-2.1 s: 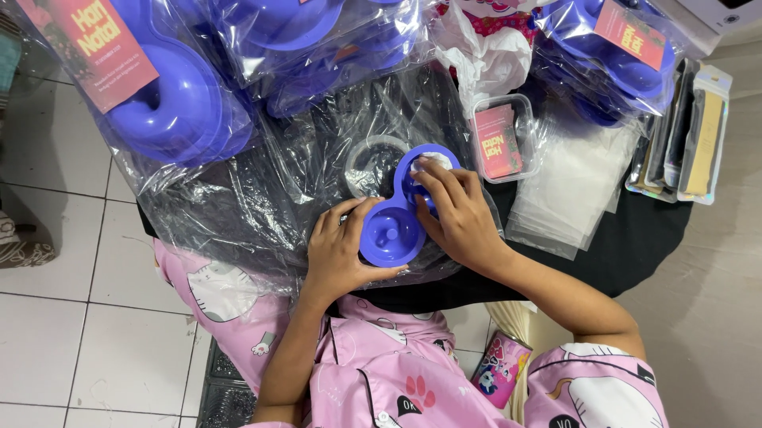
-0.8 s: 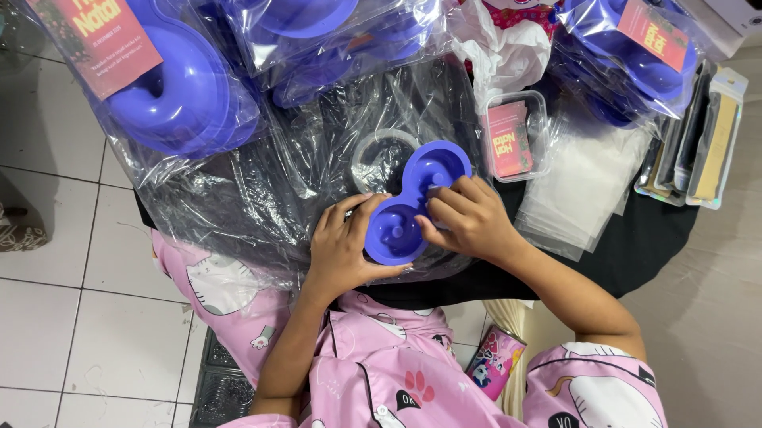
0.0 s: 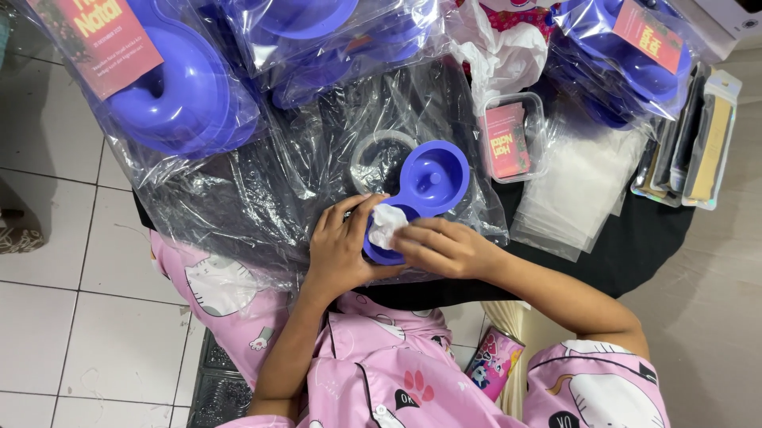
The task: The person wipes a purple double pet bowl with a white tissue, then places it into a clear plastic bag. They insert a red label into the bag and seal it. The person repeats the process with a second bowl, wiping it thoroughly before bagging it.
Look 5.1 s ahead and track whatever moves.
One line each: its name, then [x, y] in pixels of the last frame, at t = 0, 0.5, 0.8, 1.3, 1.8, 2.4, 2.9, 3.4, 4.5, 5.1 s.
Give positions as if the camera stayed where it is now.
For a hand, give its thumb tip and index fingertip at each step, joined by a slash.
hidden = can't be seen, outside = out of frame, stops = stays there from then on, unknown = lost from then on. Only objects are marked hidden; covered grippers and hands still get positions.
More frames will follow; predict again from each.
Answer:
purple double pet bowl: [414, 202] [415, 201] [414, 200] [415, 200] [412, 200] [414, 200] [412, 201] [401, 184] [402, 193] [402, 191]
crumpled white tissue: [387, 226] [381, 235] [384, 237] [409, 237] [386, 223] [415, 257] [437, 186] [443, 208] [442, 164] [394, 231]
left hand: [408, 267]/[381, 197] [407, 267]/[383, 196] [406, 266]/[382, 195] [406, 265]/[381, 196] [408, 264]/[379, 195] [404, 266]/[381, 195] [409, 263]/[381, 195] [352, 231]/[370, 210] [359, 227]/[370, 228] [359, 226]/[369, 228]
right hand: [403, 250]/[395, 242] [393, 253]/[377, 241] [390, 271]/[384, 253] [404, 232]/[402, 223] [400, 230]/[391, 222] [399, 265]/[395, 255] [438, 205]/[436, 205] [454, 234]/[443, 232] [443, 179]/[437, 176] [398, 248]/[389, 239]

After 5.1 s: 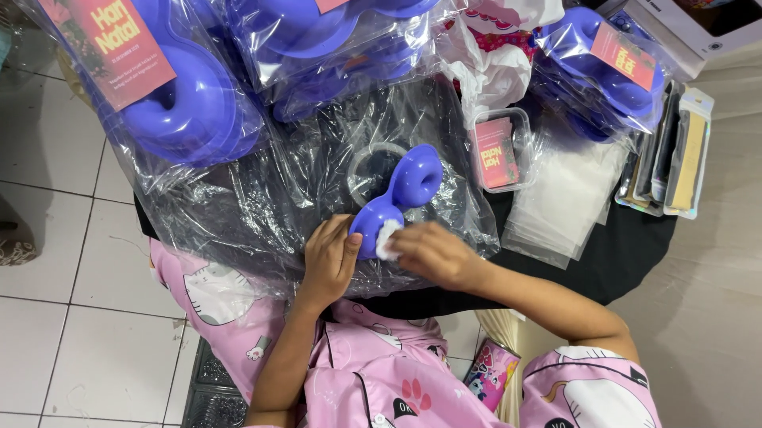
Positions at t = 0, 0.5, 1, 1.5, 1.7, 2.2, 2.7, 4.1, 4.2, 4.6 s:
purple double pet bowl: [396, 201] [396, 203] [395, 202] [395, 204] [394, 202] [360, 189] [386, 201] [397, 213] stops
crumpled white tissue: [388, 239] [393, 237] [391, 227] [382, 250] [395, 232] [430, 198] [457, 170] stops
clear plastic bag: hidden hidden hidden hidden hidden hidden hidden [443, 288] [433, 304] [392, 235]
left hand: [354, 234]/[364, 237] [352, 235]/[363, 237] [352, 236]/[362, 235] [352, 236]/[361, 241] [352, 235]/[361, 240] [326, 250]/[345, 221] [394, 260]/[381, 234] [347, 282]/[410, 254] [356, 262]/[420, 234] [377, 197]/[373, 147]
right hand: [392, 254]/[384, 246] [400, 248]/[388, 241] [402, 236]/[383, 226] [397, 260]/[373, 257] [406, 236]/[388, 231] [450, 204]/[429, 206] [554, 190]/[588, 186] [528, 333]/[489, 319] [502, 342]/[471, 334] [524, 250]/[440, 190]

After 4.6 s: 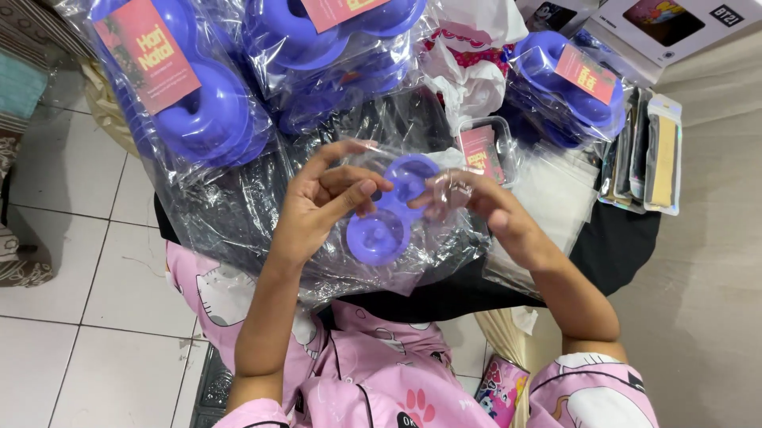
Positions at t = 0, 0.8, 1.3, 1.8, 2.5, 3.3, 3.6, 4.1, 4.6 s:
purple double pet bowl: [394, 210] [394, 210] [394, 210] [394, 210] [394, 210] [394, 210] [397, 211] [426, 187] [476, 142]
clear plastic bag: [387, 220] [366, 207] [369, 204] [371, 205] [387, 195] [384, 246] [360, 234] [368, 233] [376, 251]
left hand: [374, 188]/[369, 146] [330, 175]/[327, 159] [336, 176]/[335, 164] [341, 178]/[343, 167] [382, 227]/[352, 150] [367, 204]/[370, 186] [343, 203]/[337, 195] [359, 209]/[354, 203] [366, 228]/[369, 219]
right hand: [499, 220]/[429, 180] [430, 166]/[414, 151] [424, 161]/[407, 166] [432, 150]/[408, 162] [410, 181]/[407, 185] [425, 144]/[420, 131] [443, 210]/[428, 173] [458, 167]/[456, 165] [532, 105]/[542, 115]

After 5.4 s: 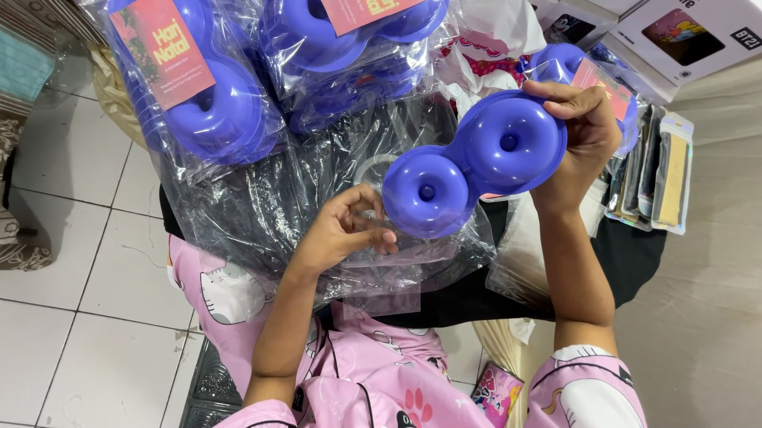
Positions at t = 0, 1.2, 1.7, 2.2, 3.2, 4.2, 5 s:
purple double pet bowl: [472, 164] [469, 171] [459, 178] [446, 204] [459, 194] [468, 183] [465, 198]
clear plastic bag: [388, 262] [395, 265] [394, 264] [410, 265] [419, 258] [426, 266] [423, 270]
left hand: [392, 239]/[382, 218] [391, 234]/[388, 191] [391, 237]/[388, 192] [406, 245]/[409, 203] [416, 262]/[425, 210] [421, 257]/[433, 221] [419, 265]/[430, 214]
right hand: [529, 104]/[550, 113] [524, 104]/[539, 114] [504, 117]/[524, 124] [470, 147]/[477, 139] [473, 135]/[486, 126] [515, 128]/[526, 123] [483, 132]/[497, 130]

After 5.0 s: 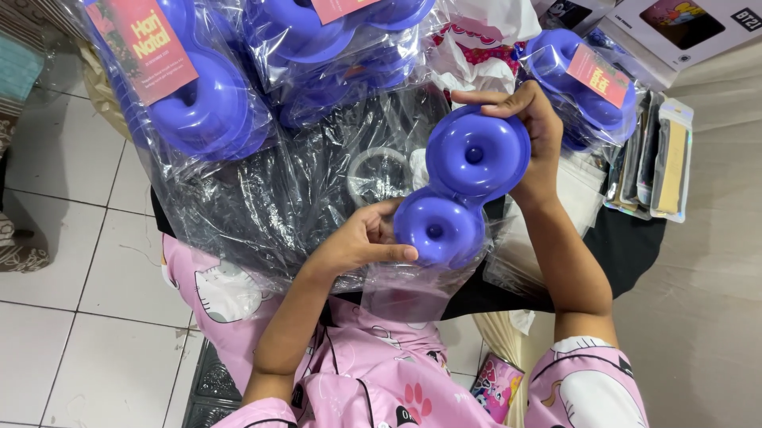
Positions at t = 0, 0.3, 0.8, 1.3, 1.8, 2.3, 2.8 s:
purple double pet bowl: [460, 189] [453, 194] [439, 211] [429, 198] [418, 191] [406, 179] [378, 239]
clear plastic bag: [419, 264] [426, 260] [421, 262] [398, 257] [388, 245] [381, 240] [380, 245]
left hand: [415, 259]/[426, 207] [417, 247]/[426, 199] [410, 243]/[413, 185] [396, 271]/[399, 198] [403, 263]/[407, 209] [399, 246]/[397, 192] [407, 253]/[409, 192]
right hand: [477, 121]/[492, 118] [477, 134]/[489, 123] [442, 150]/[451, 140] [454, 135]/[457, 122] [488, 181]/[460, 179] [475, 165]/[473, 165] [438, 208]/[432, 189]

